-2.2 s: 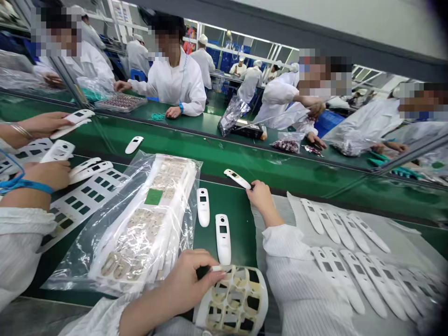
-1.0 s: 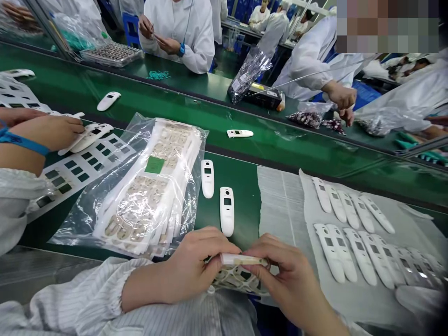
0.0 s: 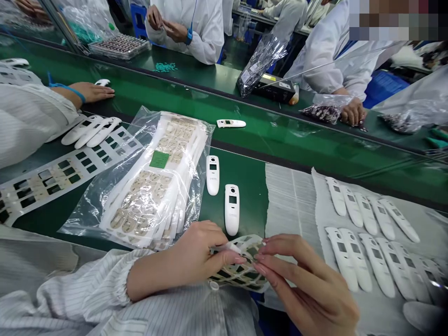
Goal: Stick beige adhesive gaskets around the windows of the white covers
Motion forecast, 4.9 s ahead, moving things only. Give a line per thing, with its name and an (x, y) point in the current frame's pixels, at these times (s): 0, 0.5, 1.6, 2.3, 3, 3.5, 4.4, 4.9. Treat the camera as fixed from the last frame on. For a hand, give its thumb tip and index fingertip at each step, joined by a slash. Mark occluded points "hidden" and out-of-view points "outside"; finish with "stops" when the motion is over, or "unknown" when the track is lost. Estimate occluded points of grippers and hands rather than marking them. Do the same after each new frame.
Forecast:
white plastic cover: (232, 209) (232, 209) (223, 183) (222, 193) (239, 217) (245, 223) stops
white sheet of beige gaskets: (239, 263) (232, 256) (243, 258) stops
beige adhesive gasket: (253, 256) (252, 201) (256, 206) (253, 208) (254, 212) (251, 220) stops
left hand: (244, 255)/(224, 264) (228, 213)/(220, 232) (247, 209)/(229, 189) (245, 213)/(225, 199) (249, 242)/(248, 227) (255, 252)/(255, 233) (257, 252)/(260, 229) (254, 251)/(256, 230)
right hand: (264, 262)/(259, 265) (262, 205)/(261, 207) (270, 203)/(267, 211) (263, 211)/(264, 211) (268, 201)/(273, 213) (261, 212)/(266, 215) (262, 212)/(268, 214) unknown

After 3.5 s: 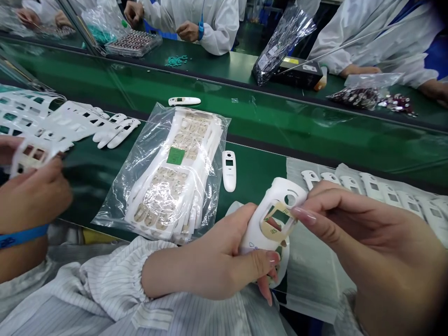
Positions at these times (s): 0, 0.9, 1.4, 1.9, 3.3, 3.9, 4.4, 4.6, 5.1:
white plastic cover: (272, 224) (273, 222) (272, 220) (274, 221) (278, 222) (287, 220) (266, 221) (261, 209) (294, 83)
beige adhesive gasket: (278, 220) (281, 217) (281, 218) (281, 219) (298, 217) (308, 220) (284, 213) (273, 199) (226, 85)
left hand: (287, 258)/(284, 236) (290, 258)/(291, 232) (286, 256)/(286, 233) (290, 260)/(290, 237) (287, 253)/(283, 230) (287, 246)/(281, 229) (281, 246)/(269, 223) (266, 221)/(260, 205) (241, 205)/(235, 187)

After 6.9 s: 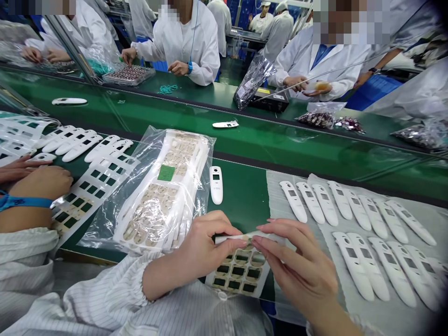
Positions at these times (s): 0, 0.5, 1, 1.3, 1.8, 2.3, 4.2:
white plastic cover: (216, 185) (216, 185) (216, 185) (216, 185) (215, 183) (237, 190) (246, 210)
white sheet of beige gaskets: (239, 265) (234, 264) (230, 259) (226, 255) (237, 259) stops
beige adhesive gasket: hidden (245, 243) (244, 245) (243, 236) (236, 184) (254, 196) hidden
left hand: (247, 241)/(244, 239) (246, 246)/(244, 239) (246, 253)/(243, 235) (234, 228)/(232, 228) (223, 189)/(215, 185) (238, 195)/(232, 192) (252, 235)/(254, 215)
right hand: (266, 241)/(257, 243) (261, 242)/(256, 244) (255, 244)/(251, 250) (251, 236)/(253, 240) (245, 182)/(248, 183) (264, 194)/(268, 193) unknown

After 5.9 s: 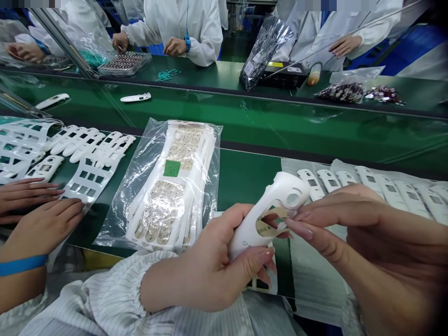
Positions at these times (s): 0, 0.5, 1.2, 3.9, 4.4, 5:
white plastic cover: (267, 217) (268, 217) (262, 211) (268, 99) stops
beige adhesive gasket: (274, 222) (274, 221) (268, 218) (274, 101) stops
white plastic cover: (311, 184) (311, 184) (311, 184) (269, 188) (247, 189) (247, 189)
white plastic cover: (349, 180) (349, 180) (349, 180) (349, 180) (349, 180) (409, 187)
left hand: (276, 249)/(275, 232) (276, 251)/(276, 229) (264, 227)/(262, 231) unknown
right hand: (298, 224)/(304, 227) (293, 224)/(298, 226) (282, 218)/(284, 217) (266, 181)/(272, 176) (331, 193)/(340, 187) (339, 180)/(348, 179)

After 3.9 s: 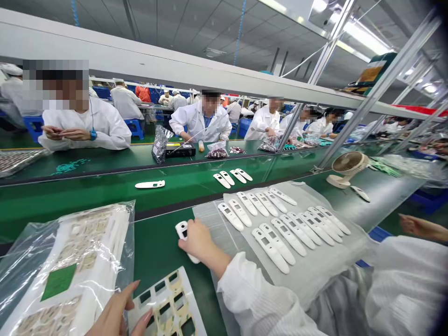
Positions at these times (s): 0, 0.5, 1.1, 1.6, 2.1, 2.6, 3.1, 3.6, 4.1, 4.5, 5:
white sheet of beige gaskets: (165, 308) (165, 308) (165, 308) (165, 308) (165, 308) outside outside outside outside outside outside
white plastic cover: (188, 241) (167, 254) (167, 254) (166, 252) (154, 257) stops
white plastic cover: (230, 216) (228, 215) (231, 218) (198, 240) (170, 248) stops
white plastic cover: (240, 213) (240, 213) (236, 207) (210, 230) (193, 237) (183, 242) stops
right hand: (183, 236)/(188, 228) (227, 222)/(231, 215) (232, 209)/(237, 205) (201, 223)/(204, 219) (184, 227)/(187, 222) (180, 268)/(183, 249) (172, 311)/(181, 314) (178, 308)/(170, 314) (178, 309)/(166, 301) (181, 304)/(169, 307) (186, 315)/(162, 306)

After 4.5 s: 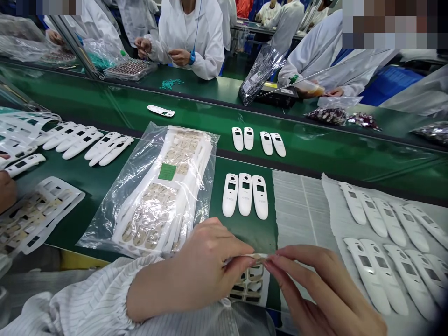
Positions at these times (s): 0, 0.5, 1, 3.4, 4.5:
white sheet of beige gaskets: (247, 279) (250, 276) (249, 273) (250, 278) (243, 270)
left hand: (254, 255)/(258, 260) (250, 253)/(254, 251) (252, 250)/(253, 249) (252, 259)/(255, 272) (253, 244)/(245, 247)
right hand: (279, 264)/(273, 262) (275, 272)/(264, 255) (275, 258)/(274, 256) unknown

